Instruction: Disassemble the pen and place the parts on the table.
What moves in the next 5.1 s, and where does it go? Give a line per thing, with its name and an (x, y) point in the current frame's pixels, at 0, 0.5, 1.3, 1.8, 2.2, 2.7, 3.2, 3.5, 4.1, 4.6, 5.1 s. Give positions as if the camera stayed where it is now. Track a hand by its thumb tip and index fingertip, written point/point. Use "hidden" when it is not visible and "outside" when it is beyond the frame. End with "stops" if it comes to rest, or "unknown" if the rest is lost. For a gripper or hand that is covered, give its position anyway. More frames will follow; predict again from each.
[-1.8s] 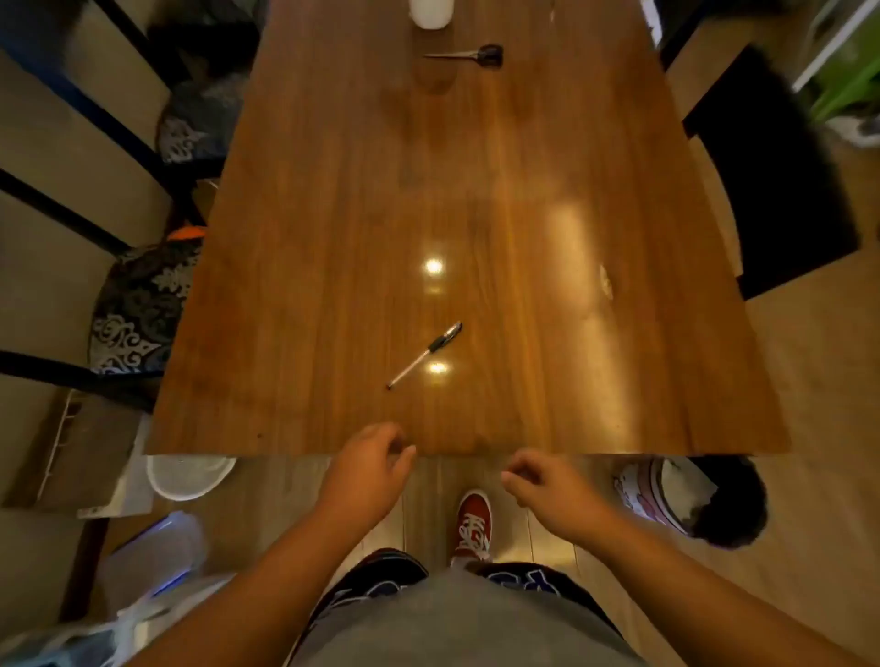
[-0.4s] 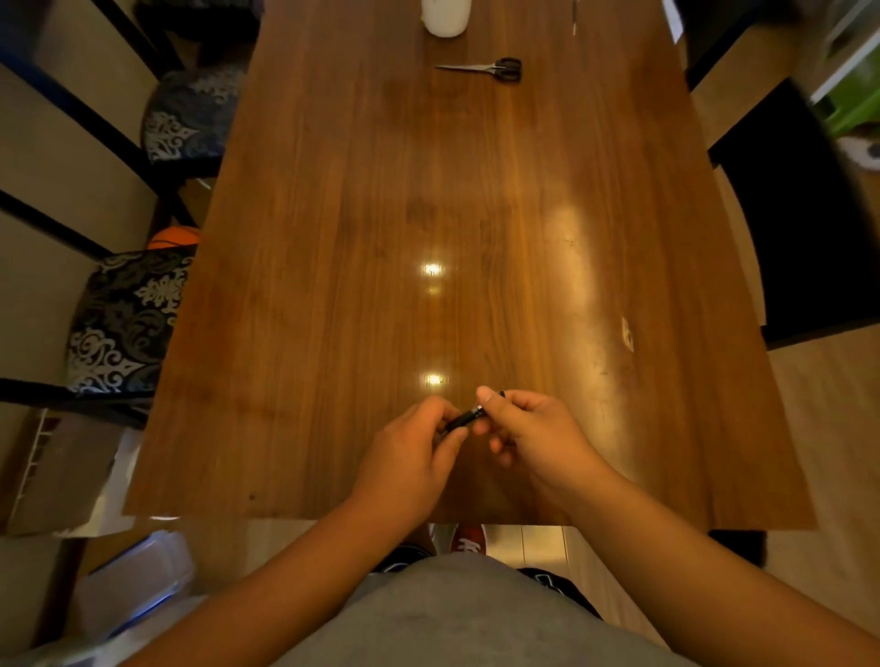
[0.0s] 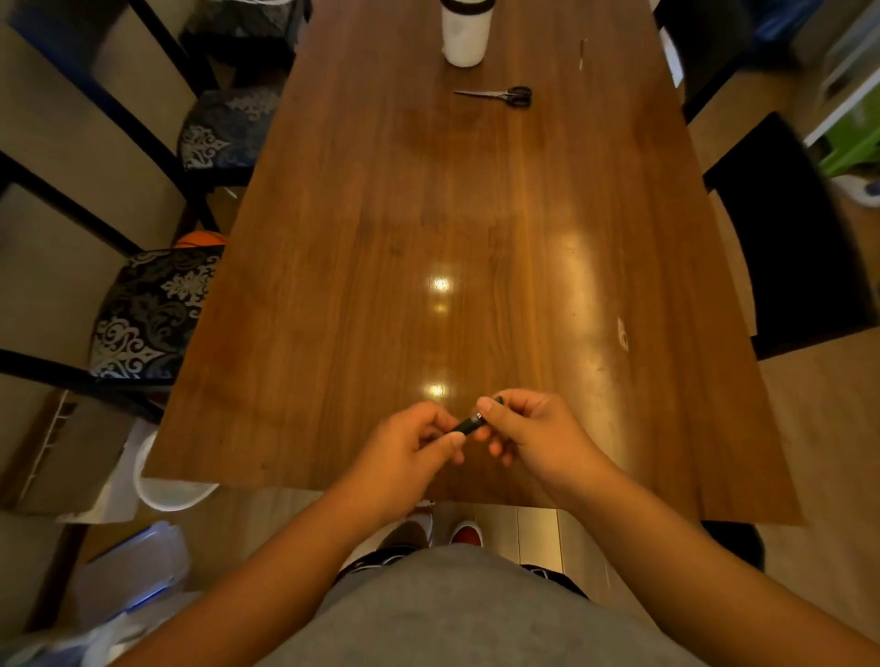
clear pen barrel with black grip: (458, 432) (452, 439) (385, 390) (385, 385) (400, 383) (437, 404) (451, 415) (445, 417) (434, 426) (422, 422) (404, 400)
black pen cap: (488, 410) (483, 416) (548, 351) (511, 377) stops
small metal pen nose cone: hidden hidden (407, 374) (405, 373) (420, 373) (462, 398) (467, 408) (465, 409) (459, 418) (447, 414) (462, 373)
left hand: (462, 437)/(466, 439) (455, 443)/(459, 447) (390, 396)/(390, 402) (388, 393)/(389, 396) (403, 392)/(404, 392) (445, 415)/(442, 410) (451, 417)/(455, 425) (452, 426)/(451, 423) (442, 434)/(438, 431) (430, 430)/(427, 429) (409, 410)/(408, 408)
right hand: (477, 401)/(473, 420) (472, 406)/(469, 425) (551, 335)/(548, 347) (499, 380)/(504, 387) (509, 382)/(524, 370) (459, 382)/(464, 409) (462, 395)/(473, 419) (462, 397)/(468, 410) (453, 405)/(460, 427) (445, 410)/(445, 414) (460, 377)/(459, 376)

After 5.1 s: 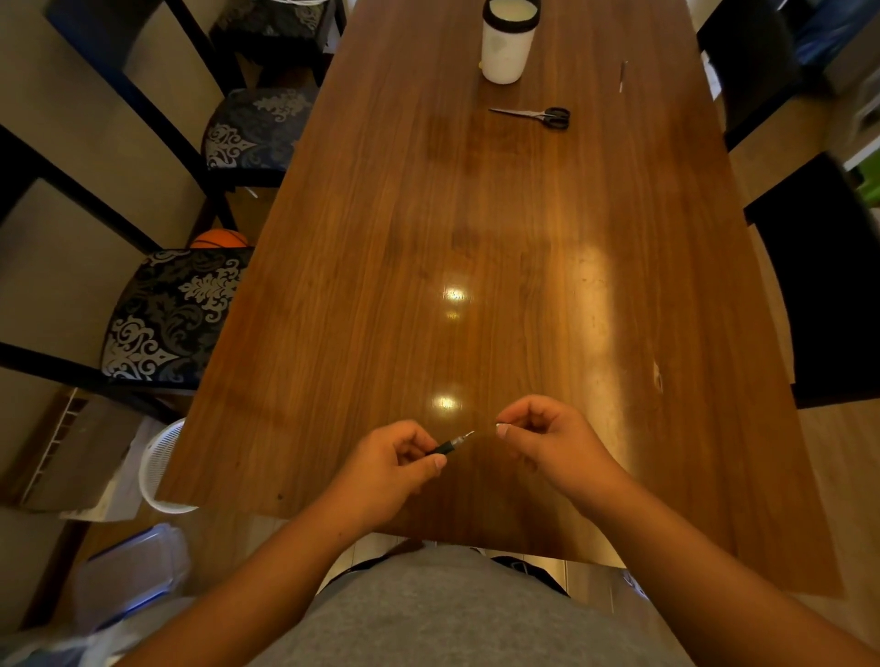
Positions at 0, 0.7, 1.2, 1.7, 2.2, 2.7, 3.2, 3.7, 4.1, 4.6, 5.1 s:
clear pen barrel with black grip: (439, 451) (419, 423) (437, 422) (468, 444) (460, 447) (433, 433) (403, 423) (409, 405) (432, 384) (445, 400) (449, 404)
small metal pen nose cone: (499, 424) (501, 404) stops
empty clear ink cartridge: (466, 436) (447, 412) (464, 409) (486, 436) (503, 422) (501, 393) (476, 407) stops
left hand: (441, 459)/(440, 457) (423, 430)/(424, 424) (440, 427)/(442, 420) (467, 450)/(472, 449) (459, 450)/(465, 450) (429, 435)/(440, 439) (398, 425)/(408, 425) (405, 405)/(413, 408) (430, 388)/(428, 398) (454, 391)/(441, 400) (464, 398)/(431, 410)
right hand: (497, 427)/(497, 426) (505, 404)/(504, 401) (493, 434)/(494, 422) (485, 431)/(476, 432) (535, 392)/(525, 408) (517, 347)/(518, 369) (468, 364)/(482, 381) (471, 362)/(485, 379) (563, 430)/(589, 400) (564, 475)/(601, 435) (564, 476)/(599, 433)

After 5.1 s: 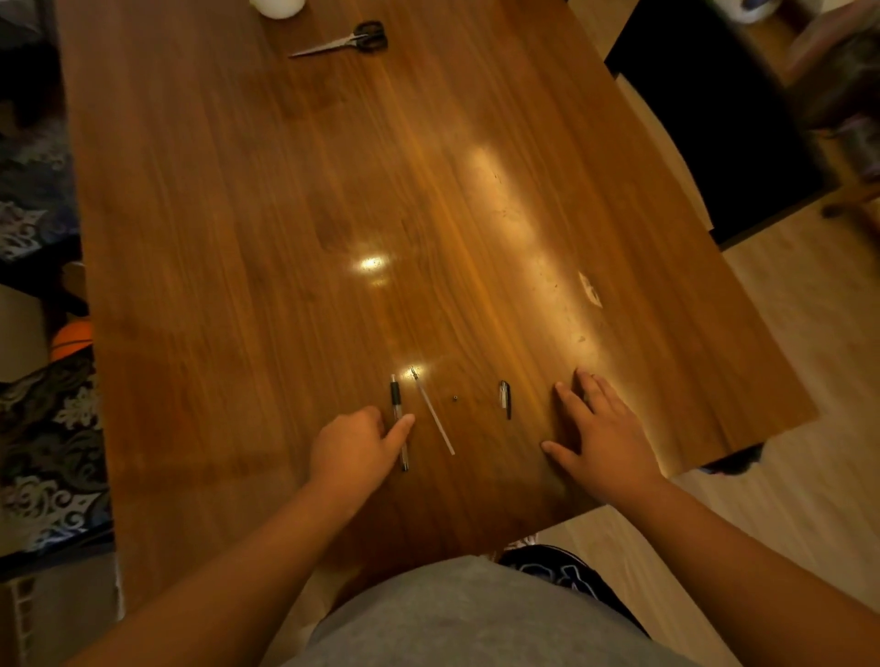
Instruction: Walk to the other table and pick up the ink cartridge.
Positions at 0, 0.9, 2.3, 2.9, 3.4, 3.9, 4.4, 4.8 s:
left hand: (409, 415)/(383, 444) outside outside outside outside outside (808, 105)/(805, 121) outside/(746, 1)
right hand: (542, 439)/(557, 377) outside outside outside outside outside outside outside

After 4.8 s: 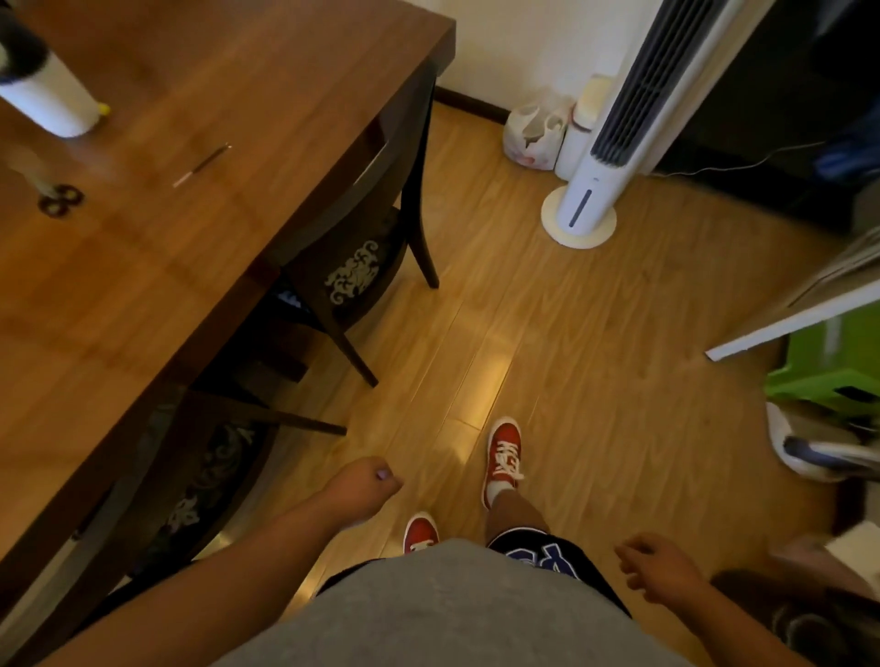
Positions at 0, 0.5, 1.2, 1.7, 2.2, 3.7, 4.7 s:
full black ink cartridge: (202, 165) (202, 165) (202, 165) (202, 165) (197, 165) (276, 94) (394, 323)
left hand: (401, 479)/(389, 491) (381, 392)/(373, 401) (229, 237)/(232, 238) (269, 200)/(223, 203) (263, 190)/(218, 199) (255, 239)/(230, 241) (517, 415)/(523, 417)
right hand: (617, 548)/(621, 562) (580, 339)/(587, 347) (356, 113)/(350, 112) (239, 132)/(236, 134) (211, 138)/(218, 149) (261, 89)/(256, 98) (399, 319)/(407, 320)

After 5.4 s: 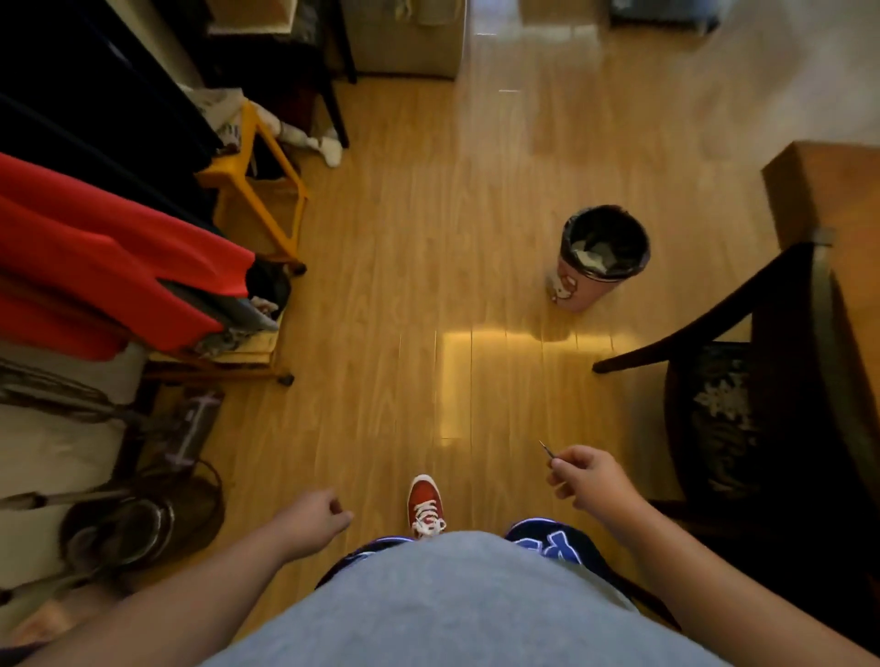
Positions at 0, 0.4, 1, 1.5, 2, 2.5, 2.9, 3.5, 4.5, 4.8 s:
full black ink cartridge: (553, 457) (595, 369) (553, 157) (578, 102) (654, 64) outside (774, 12) outside outside outside
left hand: (351, 516)/(337, 523) (431, 339)/(424, 345) (399, 264)/(392, 270) (417, 131)/(408, 136) (529, 29)/(520, 37) outside outside outside outside outside
right hand: (555, 463)/(548, 470) (595, 381)/(589, 389) (553, 171)/(547, 175) (579, 121)/(573, 126) (649, 89)/(645, 85) (711, 7)/(703, 11) (759, 40)/(750, 38) outside outside outside

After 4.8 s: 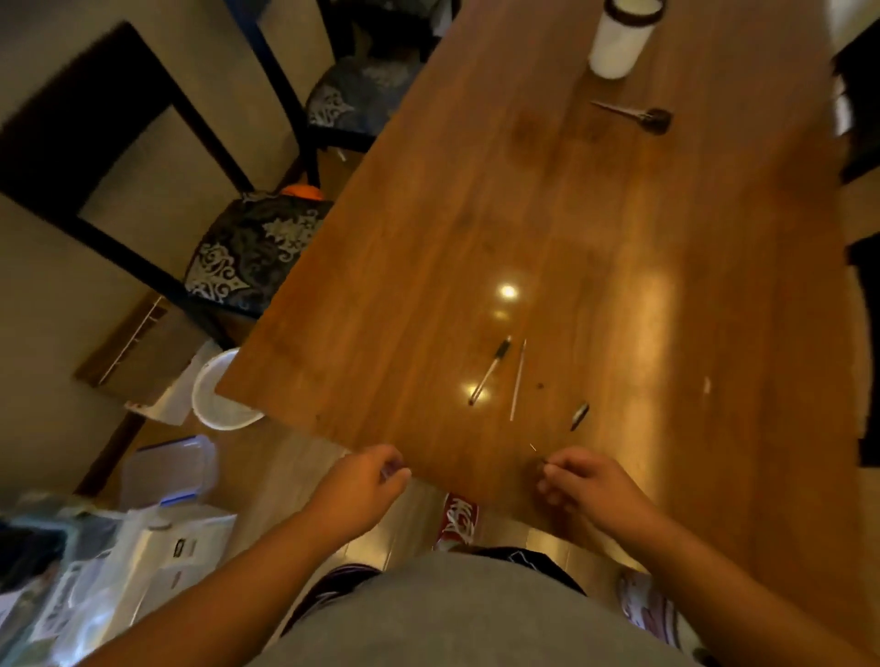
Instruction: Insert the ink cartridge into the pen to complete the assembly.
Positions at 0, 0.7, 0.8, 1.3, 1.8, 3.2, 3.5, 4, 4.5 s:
clear pen barrel with black grip: (490, 371) (495, 360) (488, 360) (468, 357) (471, 325) (479, 314) (486, 319) (474, 340) (476, 333)
small metal pen nose cone: (540, 386) (540, 386) (540, 386) (540, 386) (540, 386) hidden hidden (540, 381) (547, 313)
full black ink cartridge: (545, 459) (577, 393) (576, 387) (561, 363) (581, 278) (524, 288) (527, 298) (511, 319) (515, 313)
left hand: (409, 468)/(406, 466) (493, 369)/(484, 356) (481, 366)/(477, 358) (458, 362)/(461, 367) (452, 329)/(471, 332) (462, 315)/(477, 319) (468, 320)/(482, 327) (457, 343)/(470, 351) (458, 334)/(471, 340)
right hand: (548, 470)/(539, 480) (571, 366)/(568, 369) (573, 360)/(568, 365) (570, 337)/(564, 344) (616, 263)/(611, 261) (522, 300)/(520, 279) (562, 332)/(560, 318) (537, 384)/(537, 380) (542, 319)/(540, 315)

